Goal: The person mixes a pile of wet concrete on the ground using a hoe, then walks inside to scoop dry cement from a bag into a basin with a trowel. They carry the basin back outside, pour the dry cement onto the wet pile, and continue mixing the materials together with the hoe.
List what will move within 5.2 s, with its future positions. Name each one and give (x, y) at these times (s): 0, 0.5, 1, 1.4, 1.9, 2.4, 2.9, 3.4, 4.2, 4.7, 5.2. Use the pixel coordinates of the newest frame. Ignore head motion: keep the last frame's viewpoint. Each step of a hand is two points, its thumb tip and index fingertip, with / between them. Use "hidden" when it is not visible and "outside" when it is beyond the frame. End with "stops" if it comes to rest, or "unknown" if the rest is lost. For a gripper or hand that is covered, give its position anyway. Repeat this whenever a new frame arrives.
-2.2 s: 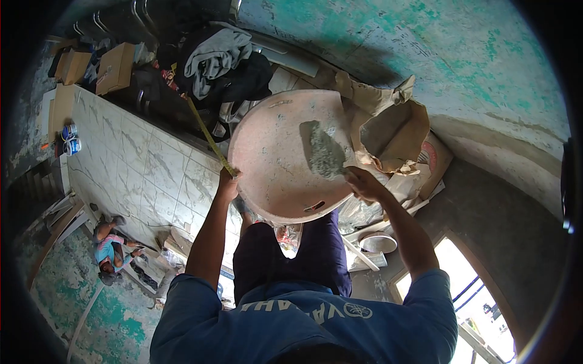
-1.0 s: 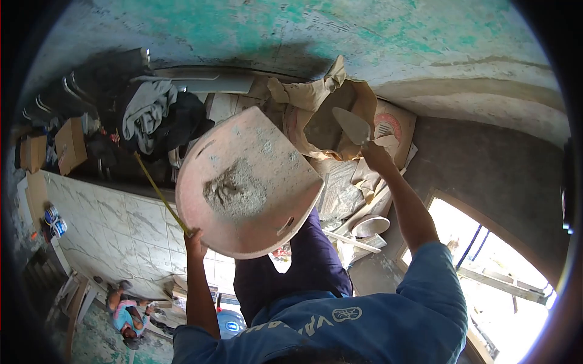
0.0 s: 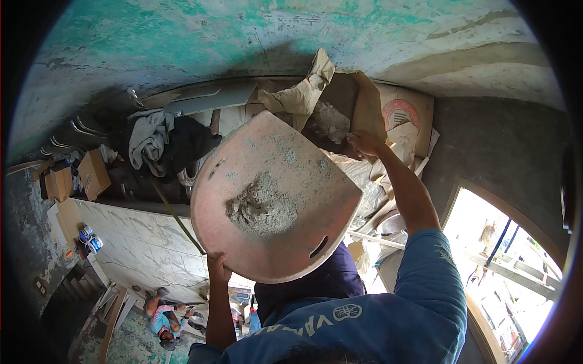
pink plastic basin: (272, 198) (278, 191) (276, 207) (247, 236) (176, 321) (209, 363) outside outside (396, 363) (432, 343) (457, 311)
metal trowel: (334, 125) (370, 122) (297, 150) (322, 113) (171, 146) (139, 283) (206, 320) (265, 322) hidden hidden (363, 310)
left hand: (226, 257)/(221, 239) (231, 249)/(225, 235) (230, 259)/(222, 247) (217, 285)/(207, 269) (204, 339)/(196, 331) outside outside outside/(324, 363) (394, 363)/(397, 359) (432, 342)/(435, 337) (461, 310)/(462, 305)
right hand: (348, 141)/(349, 145) (390, 175)/(386, 177) (309, 233)/(309, 219) (311, 265)/(312, 239) (186, 340)/(183, 331) outside/(170, 362) outside outside outside outside (401, 341)/(400, 341)

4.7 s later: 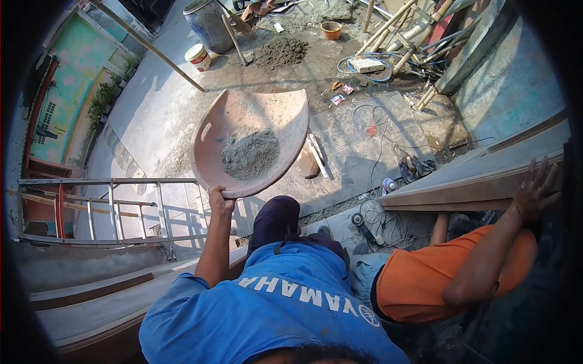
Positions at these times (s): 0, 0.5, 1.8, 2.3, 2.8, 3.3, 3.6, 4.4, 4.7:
pink plastic basin: (250, 142) (223, 100) (264, 27) (265, 25) (273, 31) (280, 30) stops
metal trowel: hidden (345, 210) (371, 91) stops
left hand: (224, 186)/(223, 180) (199, 126)/(199, 125) (244, 37)/(243, 37) (252, 32)/(250, 35) (261, 36)/(259, 38) (267, 34)/(267, 36) stops
right hand: (536, 173)/(537, 155) (315, 175)/(316, 180) (268, 26)/(269, 33) (274, 27)/(278, 29) (285, 31)/(292, 31) (293, 27)/(298, 29) stops

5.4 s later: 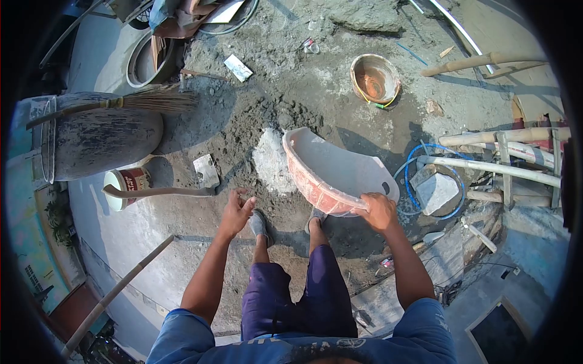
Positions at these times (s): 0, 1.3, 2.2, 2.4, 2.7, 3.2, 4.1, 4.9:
pink plastic basin: (337, 175) (421, 111) stops
wooden-handled hoe: (169, 191) (163, 190) (268, 198) (231, 180) (278, 176) (289, 164) (287, 156) (220, 183)
left hand: (253, 198)/(244, 192) (130, 199)/(131, 197) (197, 201)/(199, 192) (156, 180)/(159, 172) (202, 186)/(202, 179) (214, 192)/(214, 184) (212, 172)/(217, 167) (128, 183)/(133, 178)
right hand: (358, 212)/(363, 200) (284, 284)/(295, 282) (307, 176)/(306, 179) (257, 163)/(264, 170) (313, 139)/(322, 148) (311, 124)/(321, 131) (311, 121)/(322, 129) (235, 159)/(248, 170)

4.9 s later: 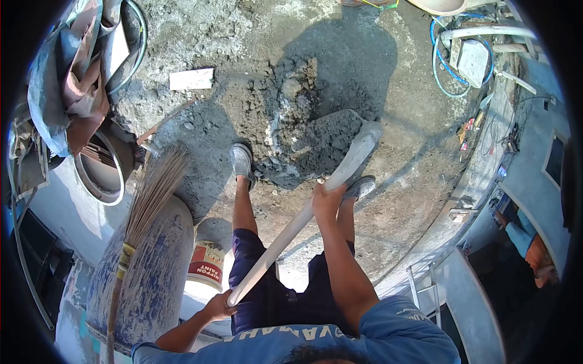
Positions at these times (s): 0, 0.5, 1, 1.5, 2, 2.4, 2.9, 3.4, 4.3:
wooden-handled hoe: (308, 211) (323, 143) (301, 210) (386, 194) (296, 223) (396, 169) (345, 192) (299, 219) (313, 223)
left hand: (238, 311)/(233, 298) (355, 257)/(340, 244) (248, 320)/(243, 309) (352, 274)/(343, 257) (191, 301)/(189, 287) (327, 233)/(325, 222) (334, 292)/(316, 278) (183, 286)/(183, 275) (260, 309)/(251, 288)
right hand: (318, 187)/(338, 183) (300, 81)/(309, 75) (307, 182)/(322, 175) (403, 141)/(402, 144) (315, 198)/(331, 198) (427, 129)/(434, 131) (347, 141)/(347, 142) (310, 204)/(331, 202) (335, 183)/(336, 184)

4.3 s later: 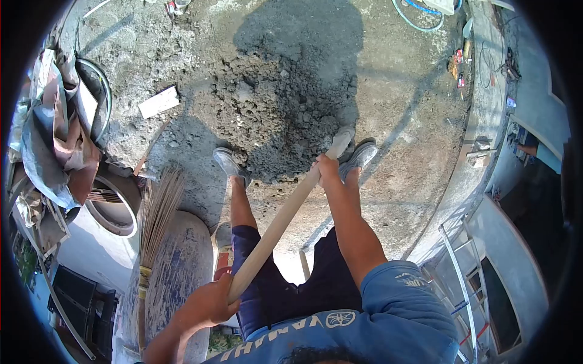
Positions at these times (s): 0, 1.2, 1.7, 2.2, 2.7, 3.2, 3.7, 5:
wooden-handled hoe: (291, 206) (225, 100) (314, 186) (338, 150) (343, 154) (270, 192) (344, 188) (374, 192)
left hand: (238, 305)/(228, 285) (386, 175)/(377, 177) (460, 210)/(453, 200) (486, 165)/(478, 156) (463, 196)/(456, 189) (339, 198)/(336, 192) (456, 228)/(446, 217) (484, 215)/(474, 207)
right hand: (318, 156)/(319, 157) (166, 85)/(171, 65) (268, 190)/(256, 177) (305, 156)/(294, 142) (301, 143)/(294, 132) (223, 200)/(221, 192) (302, 167)/(296, 157) (345, 189)/(332, 179)

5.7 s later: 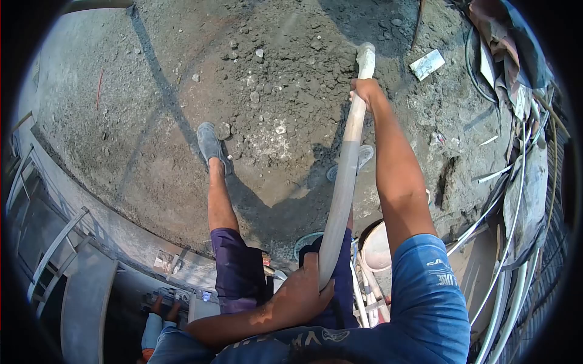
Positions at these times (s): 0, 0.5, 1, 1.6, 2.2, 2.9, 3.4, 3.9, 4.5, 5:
wooden-handled hoe: (351, 146) (271, 204) (397, 155) (302, 207) (382, 126) (288, 203) (324, 120) (294, 146) (334, 138) (303, 140)
left hand: (333, 285)/(313, 265) (170, 298)/(167, 287) (362, 231)/(353, 214) (204, 319)/(197, 305) (339, 201)/(332, 187) (226, 333)/(215, 317) (330, 262)/(320, 244) (334, 283)/(327, 270) (332, 256)/(327, 243) (317, 274)/(312, 256)
right hand: (351, 83)/(353, 86) (270, 192)/(295, 181) (417, 106)/(415, 108) (329, 162)/(334, 163) (413, 69)/(412, 73) (310, 150)/(318, 149) (310, 25)/(318, 24) (263, 76)/(281, 56) (329, 53)/(335, 56) (287, 73)/(301, 61)

